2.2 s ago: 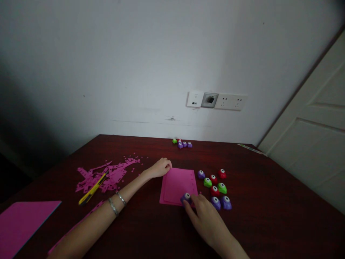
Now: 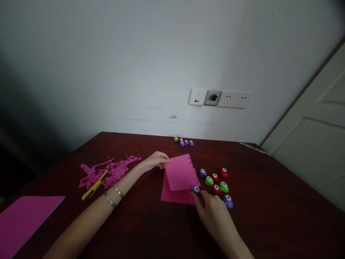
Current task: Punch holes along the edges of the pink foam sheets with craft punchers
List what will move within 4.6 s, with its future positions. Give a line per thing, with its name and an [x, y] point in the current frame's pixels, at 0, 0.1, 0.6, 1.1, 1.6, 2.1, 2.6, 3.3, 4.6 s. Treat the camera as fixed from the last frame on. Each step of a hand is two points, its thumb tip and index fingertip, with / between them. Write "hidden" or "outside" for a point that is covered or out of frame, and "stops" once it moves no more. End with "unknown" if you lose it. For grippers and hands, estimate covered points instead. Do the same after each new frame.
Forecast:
small pink foam sheet with punched holes: [181, 172] [181, 171] [180, 168] [184, 162] [182, 162] [184, 164] stops
purple craft punch: [196, 191] [196, 191] [196, 191] [197, 182] stops
left hand: [171, 161]/[170, 162] [170, 161]/[170, 161] [170, 158]/[170, 159] [173, 152]/[173, 152] [171, 152]/[172, 153] [173, 154]/[173, 154] stops
right hand: [194, 193]/[196, 201] [194, 193]/[194, 199] [195, 197]/[195, 191] [196, 187]/[193, 186] [196, 185]/[195, 186] [195, 185]/[195, 188] [195, 185]/[196, 189] stops

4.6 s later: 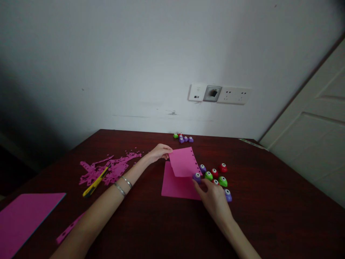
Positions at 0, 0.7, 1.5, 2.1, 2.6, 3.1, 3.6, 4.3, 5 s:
small pink foam sheet with punched holes: [184, 162] [182, 170] [182, 175] stops
purple craft punch: [197, 177] [192, 183] [190, 187] [189, 187] [187, 189] stops
left hand: [173, 152]/[174, 153] [174, 158]/[173, 158] [180, 186]/[182, 167] [178, 189]/[183, 167] [178, 190]/[185, 169] [180, 178]/[182, 171] [185, 175]/[177, 183] [194, 188]/[182, 196] [193, 187]/[180, 193]
right hand: [195, 181]/[197, 186] [191, 185]/[194, 191] [197, 190]/[194, 182] [193, 191]/[189, 187] [191, 192]/[187, 188] [194, 189]/[193, 185] [188, 182]/[199, 196] [186, 187]/[194, 194] [184, 185]/[197, 196]

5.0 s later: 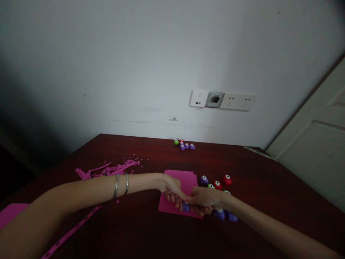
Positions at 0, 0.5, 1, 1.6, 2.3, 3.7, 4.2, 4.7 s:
purple craft punch: [186, 207] [186, 206] [186, 209] [185, 207] [186, 204] [212, 168] stops
left hand: [193, 204]/[179, 209] [193, 202]/[179, 208] [195, 206]/[180, 207] [176, 197]/[177, 192] [174, 200]/[177, 189] [177, 204]/[183, 184] stops
right hand: [183, 200]/[198, 213] [179, 201]/[196, 210] [181, 200]/[198, 212] [185, 199]/[193, 206] [182, 205]/[192, 208] [210, 168]/[215, 171] [210, 169]/[213, 166] [202, 173]/[206, 177]

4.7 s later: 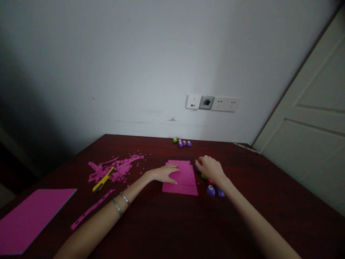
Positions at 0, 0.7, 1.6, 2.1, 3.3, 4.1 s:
green craft punch: [175, 140] [175, 140] [175, 139] [174, 137] [182, 160] [187, 177]
left hand: [178, 186]/[182, 172] [171, 145]/[170, 142] [176, 142]/[173, 141] [175, 139]/[172, 140] [180, 163]/[184, 160] [171, 171]/[173, 160]
right hand: [197, 161]/[200, 165] [189, 196]/[190, 205] [190, 200]/[192, 207] [193, 188]/[191, 190] [184, 165]/[182, 161] [187, 180]/[190, 182]

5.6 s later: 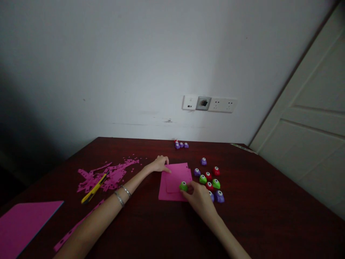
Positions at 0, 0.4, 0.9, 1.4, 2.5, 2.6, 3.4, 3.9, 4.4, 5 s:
small pink foam sheet with punched holes: [177, 178] [178, 176] [177, 168] [177, 167] [178, 169] [178, 169] [179, 170] [179, 174] [176, 178] [177, 179]
left hand: [171, 173]/[168, 165] [170, 165]/[169, 166] [169, 159]/[167, 161] [168, 160]/[166, 160] [169, 160]/[167, 161] [169, 161]/[167, 161] [170, 161]/[168, 162] [170, 164]/[170, 165] [171, 168]/[169, 167] [170, 192]/[174, 168]
right hand: [185, 190]/[186, 191] [185, 190]/[186, 191] [188, 188]/[188, 184] [188, 188]/[190, 187] [186, 187]/[189, 188] [186, 188]/[189, 188] [188, 186]/[190, 188] [184, 190]/[189, 190] [182, 194]/[187, 192] [186, 196]/[185, 194]

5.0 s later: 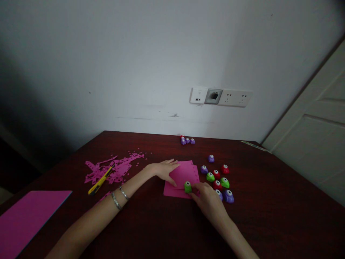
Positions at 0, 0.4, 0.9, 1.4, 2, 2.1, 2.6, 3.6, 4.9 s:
left hand: [175, 188]/[180, 163] [175, 188]/[181, 162] [175, 189]/[183, 162] [175, 188]/[182, 163] [176, 183]/[184, 164] [179, 171]/[183, 162] [188, 174]/[179, 181] [193, 186]/[179, 191] [192, 187]/[179, 193]
right hand: [192, 193]/[191, 191] [191, 193]/[190, 193] [191, 193]/[188, 191] [192, 192]/[188, 191] [191, 192]/[188, 190] [191, 188]/[190, 189] [185, 181]/[195, 192] [181, 184]/[192, 194] [183, 186]/[194, 195]

